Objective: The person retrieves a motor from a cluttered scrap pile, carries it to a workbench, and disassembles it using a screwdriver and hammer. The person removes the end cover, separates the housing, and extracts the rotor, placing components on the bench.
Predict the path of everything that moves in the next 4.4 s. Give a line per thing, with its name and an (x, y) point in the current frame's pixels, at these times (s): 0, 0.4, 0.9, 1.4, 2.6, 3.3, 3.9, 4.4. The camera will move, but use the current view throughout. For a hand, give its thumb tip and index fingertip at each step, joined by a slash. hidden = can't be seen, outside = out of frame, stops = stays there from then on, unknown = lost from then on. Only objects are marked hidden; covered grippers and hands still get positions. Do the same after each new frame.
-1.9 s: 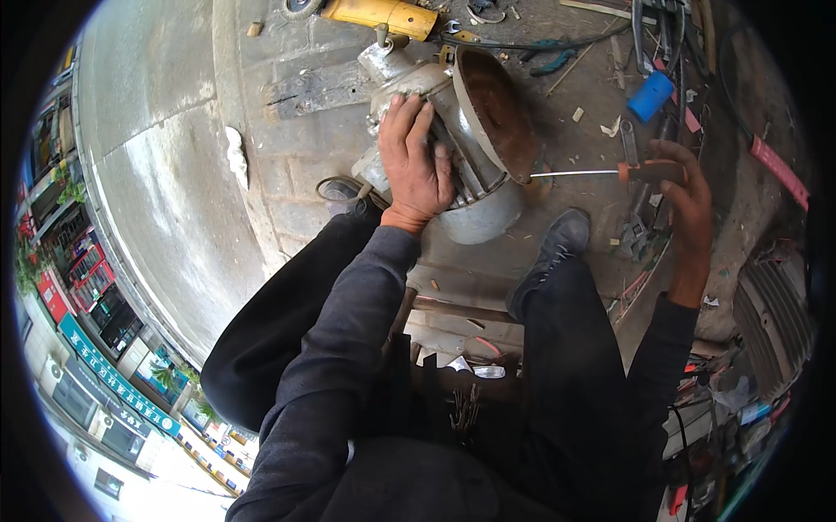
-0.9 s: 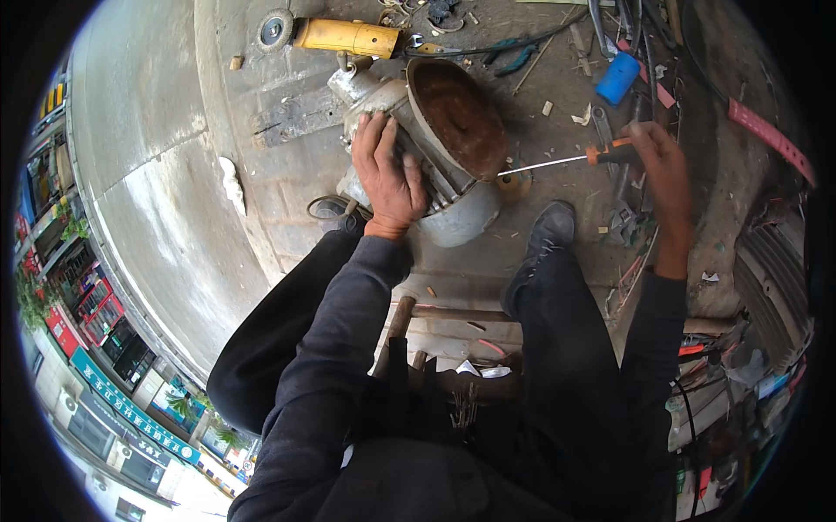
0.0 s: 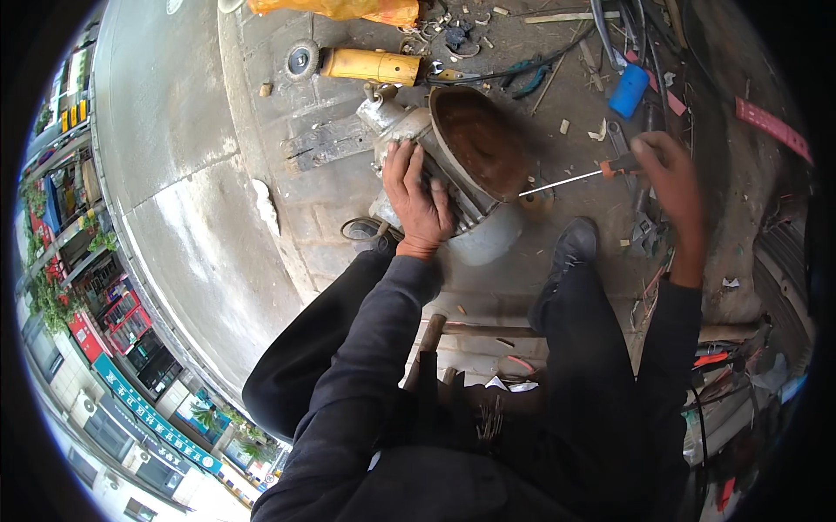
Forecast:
orange-handled screwdriver: (605, 170) (600, 172) (598, 165) (604, 170) (658, 171) (606, 218) stops
grey motor fan cover: (487, 238) (486, 236) (485, 233) (498, 222) (503, 214) (483, 228) (489, 246) (491, 287)
left hand: (438, 179)/(419, 147) (438, 179)/(416, 146) (436, 178)/(414, 146) (487, 239)/(501, 206) (518, 221)/(519, 206) (524, 267)/(528, 255) (428, 229)/(461, 213) (451, 271)/(458, 260)
right hand: (644, 146)/(638, 134) (639, 139)/(635, 137) (637, 150)/(632, 138) (636, 143)/(633, 141) (651, 130)/(647, 155) (545, 197)/(556, 178) (488, 212)/(498, 185) (491, 278)/(503, 243)

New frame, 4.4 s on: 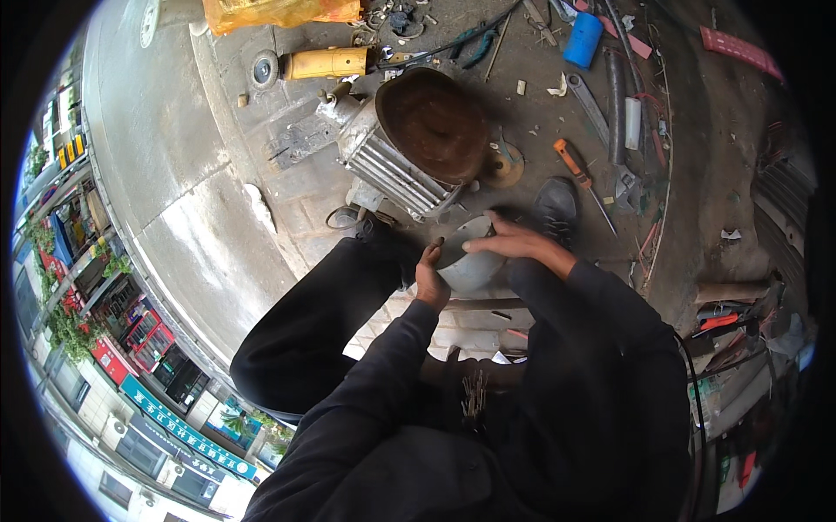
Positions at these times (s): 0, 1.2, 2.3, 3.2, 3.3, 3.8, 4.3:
grey electric motor with round base: (408, 154) (408, 154) (422, 157) (408, 212) (408, 212) (429, 178) (445, 154)
left hand: (435, 247)/(444, 236) (348, 200)/(340, 190) (350, 112)/(366, 86) (329, 174)/(345, 172) (332, 175)/(345, 172) (351, 125)/(362, 126) (374, 92)/(384, 114)
right hand: (467, 248)/(483, 214) (464, 214)/(460, 197) (467, 199)/(477, 173) (473, 220)/(471, 232) (463, 222)/(464, 223) (492, 232)/(474, 213) (508, 168)/(499, 192)

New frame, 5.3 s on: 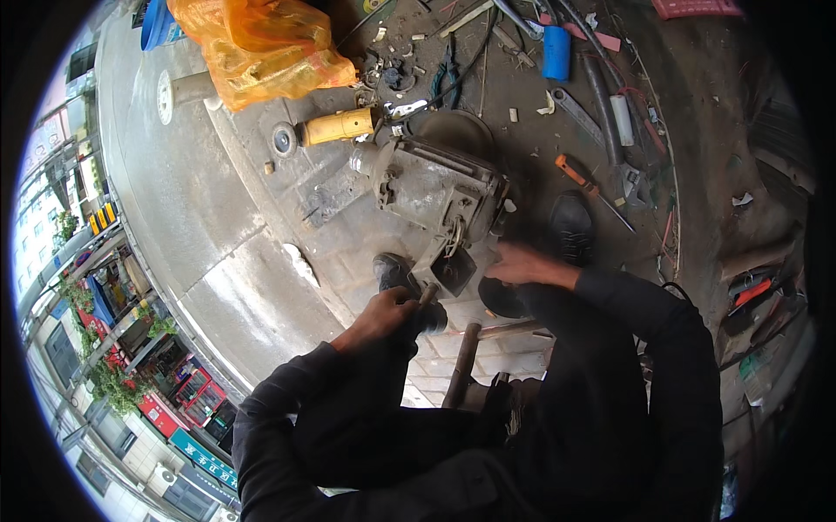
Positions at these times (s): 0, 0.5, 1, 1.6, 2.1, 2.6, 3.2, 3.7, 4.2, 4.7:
grey electric motor with round base: (438, 187) (441, 188) (439, 189) (442, 192) (439, 201) (427, 202) (435, 208) (443, 201) (443, 201) (457, 200)
small grey motor fan: (506, 206) (511, 210) (511, 212) (506, 217) (502, 208) (445, 144) (446, 147) (462, 151) (460, 152) (465, 145)
left hand: (415, 302)/(413, 308) (416, 330)/(415, 324) (408, 273)/(408, 245) (381, 185)/(375, 165) (402, 171)/(404, 164) (386, 218)/(394, 222) (389, 167)/(401, 163) (400, 161)/(404, 163) stops
right hand: (489, 272)/(493, 262) (473, 286)/(478, 269) (455, 294)/(458, 280) (492, 258)/(493, 265) (500, 230)/(497, 231) (468, 166)/(469, 161) (467, 170)/(474, 159) (589, 16)/(601, 13) (569, 28)/(595, 22) (599, 15)/(617, 28)

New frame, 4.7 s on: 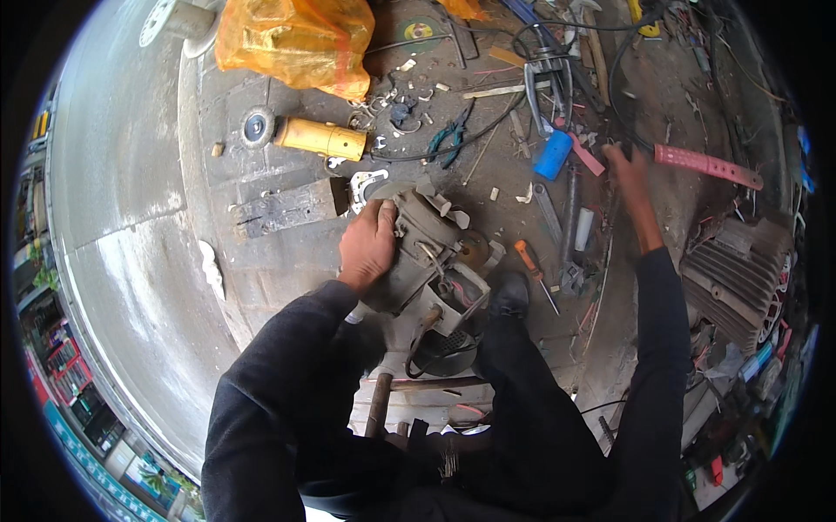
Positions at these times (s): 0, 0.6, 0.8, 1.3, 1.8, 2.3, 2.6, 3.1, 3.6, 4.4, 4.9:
long steel chisel bar: (604, 117) (668, 301) (602, 319) (511, 350) (484, 392) (514, 395) (523, 381) (528, 401) (547, 380) (509, 419) (541, 372)

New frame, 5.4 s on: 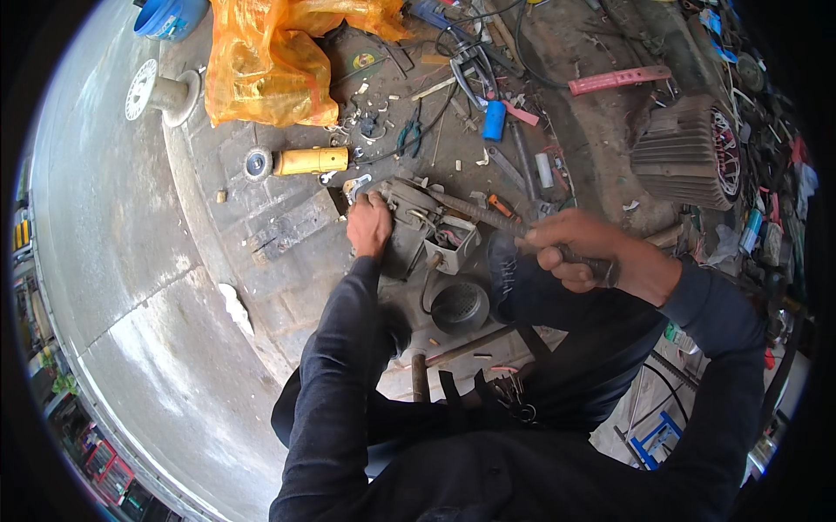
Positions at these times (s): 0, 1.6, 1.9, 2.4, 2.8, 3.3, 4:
long steel chisel bar: (517, 231) (518, 257) (510, 253) (514, 269) (507, 266) (518, 280) (517, 282)
small grey motor fan: (421, 184) (433, 188) (432, 187) (433, 190) stops
right hand: (523, 240)/(528, 256) (548, 278)/(540, 288) (535, 271)/(527, 281) (540, 290)/(541, 304) (523, 283)/(524, 293) (537, 308)/(539, 319) (529, 299)/(529, 313)

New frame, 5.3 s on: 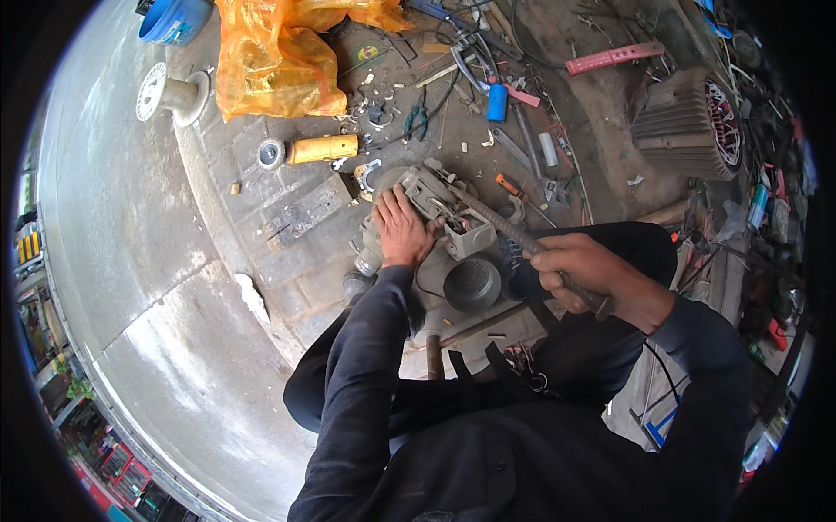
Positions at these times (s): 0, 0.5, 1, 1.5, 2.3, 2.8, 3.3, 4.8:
long steel chisel bar: (525, 244) (520, 248) (505, 234) (477, 273) (507, 247) (490, 254) (492, 246) (577, 130)
small grey motor fan: (447, 177) (443, 172) (439, 169) (438, 172) (439, 168) (440, 167) (440, 168) (465, 150)
right hand: (532, 258)/(535, 270) (537, 266)/(545, 276) (501, 246)/(514, 260) (467, 278)/(475, 288) (510, 265)/(521, 277) (488, 279)/(493, 288) (485, 257)/(495, 265) (600, 168)/(599, 150)

